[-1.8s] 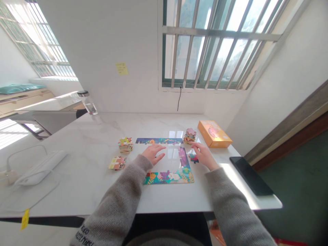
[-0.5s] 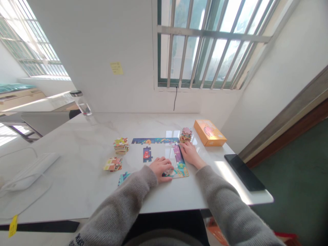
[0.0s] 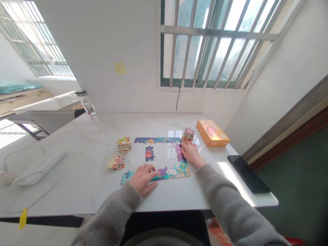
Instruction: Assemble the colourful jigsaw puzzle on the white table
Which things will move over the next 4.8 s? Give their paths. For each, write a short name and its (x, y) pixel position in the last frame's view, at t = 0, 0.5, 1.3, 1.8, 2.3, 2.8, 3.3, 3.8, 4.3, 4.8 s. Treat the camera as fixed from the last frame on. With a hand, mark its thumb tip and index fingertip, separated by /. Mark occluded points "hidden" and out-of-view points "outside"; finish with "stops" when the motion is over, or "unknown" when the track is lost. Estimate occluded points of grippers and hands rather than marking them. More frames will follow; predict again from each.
left hand: (156, 180)/(161, 174) (154, 176)/(159, 173) (154, 174)/(159, 171) (153, 173)/(159, 169) (153, 172)/(159, 169) (160, 166)/(162, 161) (159, 141)/(155, 137) (157, 142)/(153, 137) (157, 142)/(154, 137) (171, 145)/(174, 141)
right hand: (182, 148)/(180, 145) (183, 147)/(181, 144) (183, 146)/(182, 143) (181, 145)/(180, 142) (177, 148)/(176, 145) (175, 150)/(176, 143) (175, 150)/(176, 144) (175, 150)/(176, 144) (176, 151)/(176, 144) (179, 148)/(177, 145)

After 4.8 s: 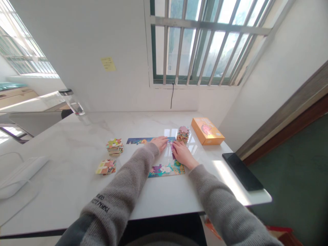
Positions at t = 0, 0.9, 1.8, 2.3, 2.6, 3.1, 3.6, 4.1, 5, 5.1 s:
left hand: (165, 145)/(168, 141) (166, 146)/(171, 144) (168, 149)/(170, 142) (164, 160)/(166, 156) (166, 164)/(168, 161) (141, 168)/(145, 164) (126, 181)/(129, 174) (127, 182)/(130, 175) (123, 179)/(126, 175) (123, 179)/(126, 175)
right hand: (174, 148)/(171, 144) (176, 158)/(174, 149) (190, 148)/(187, 146) (188, 156)/(190, 152) (188, 156)/(190, 152) (185, 153)/(184, 149) (179, 162)/(176, 161) (177, 171)/(175, 163) (139, 142)/(131, 140) (136, 142)/(128, 140)

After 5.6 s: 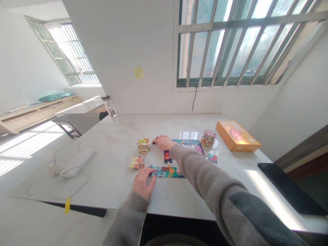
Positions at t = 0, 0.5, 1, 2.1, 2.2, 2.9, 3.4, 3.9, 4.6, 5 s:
navy puzzle piece with small red patch: (167, 152) (167, 152) (167, 151) (158, 152) (157, 151) (154, 152) (152, 153) (151, 154) (151, 153) (157, 151)
navy puzzle piece with large red patch: (168, 159) (168, 159) (167, 159) (157, 160) (156, 160) (151, 160) (151, 162) (151, 162) (151, 161) (155, 158)
right hand: (158, 143)/(153, 143) (164, 145)/(162, 144) (171, 163)/(167, 155) (161, 163)/(160, 158) (160, 162)/(159, 158) (156, 164)/(152, 163) (155, 165)/(148, 165) (156, 160)/(151, 162) (154, 162)/(150, 161) (162, 157)/(155, 154)

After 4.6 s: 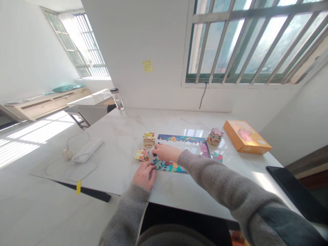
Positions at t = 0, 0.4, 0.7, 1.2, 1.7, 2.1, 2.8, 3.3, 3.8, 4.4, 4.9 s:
red and teal puzzle piece: (217, 156) (217, 156) (218, 157) (220, 157) (192, 155) (183, 155) (187, 153) (187, 153) (187, 153) (190, 150) (185, 152)
navy puzzle piece with small red patch: (156, 147) (162, 146) (162, 146) (162, 146) (162, 146) (162, 146) (162, 146) (162, 146) (163, 145) (168, 147) (170, 145)
navy puzzle piece with large red patch: (155, 154) (160, 152) (160, 152) (160, 152) (160, 152) (160, 152) (160, 152) (160, 152) (163, 153) (166, 153) (168, 152)
left hand: (154, 169)/(156, 168) (153, 169)/(156, 168) (154, 170)/(156, 167) (155, 170)/(156, 167) (161, 167)/(163, 163) (163, 165)/(165, 163) (163, 166)/(165, 165) (153, 159)/(157, 157) (164, 155)/(165, 151) (165, 153)/(169, 148) (166, 153)/(170, 149)
right hand: (159, 155)/(154, 154) (167, 151)/(160, 147) (206, 149)/(202, 149) (220, 162)/(216, 153) (196, 154)/(199, 156) (187, 153)/(184, 150) (208, 149)/(204, 148) (201, 156)/(196, 155) (189, 157)/(187, 149) (191, 150)/(190, 151) (188, 151)/(188, 151)

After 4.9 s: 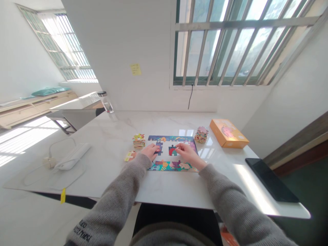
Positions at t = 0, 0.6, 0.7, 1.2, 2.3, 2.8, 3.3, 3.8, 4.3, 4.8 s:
red and teal puzzle piece: (173, 150) (153, 153) (146, 154) (146, 157) stops
navy puzzle piece with small red patch: (159, 146) (159, 143) hidden hidden (159, 144) (160, 145) (159, 144) (161, 145) (157, 143) (154, 141)
left hand: (156, 154)/(159, 149) (141, 169)/(147, 165) (141, 171)/(147, 167) (143, 172)/(147, 163) stops
right hand: (176, 149)/(176, 150) (158, 153)/(157, 151) (152, 153)/(150, 151) (148, 158)/(147, 153) (165, 149)/(158, 148) (160, 155)/(162, 145) (160, 157)/(157, 142) (164, 146)/(160, 142) (160, 142)/(156, 140) (157, 139)/(155, 138)

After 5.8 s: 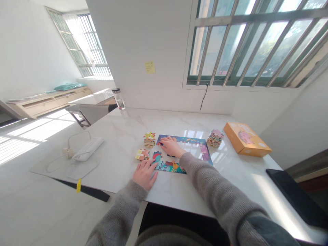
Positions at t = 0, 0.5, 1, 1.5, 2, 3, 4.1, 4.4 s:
navy puzzle piece with large red patch: (171, 155) (172, 153) (170, 152) (158, 149) stops
left hand: (155, 172)/(158, 164) (167, 165)/(169, 159) (156, 159)/(159, 157) (156, 161)/(158, 159) (164, 169)/(159, 157) (165, 170)/(162, 152) stops
right hand: (162, 146)/(159, 143) (172, 155)/(170, 148) (170, 150)/(168, 150) (159, 144)/(155, 145) (159, 150)/(157, 146) (161, 151)/(159, 145) (161, 141)/(157, 138) (160, 142)/(157, 138)

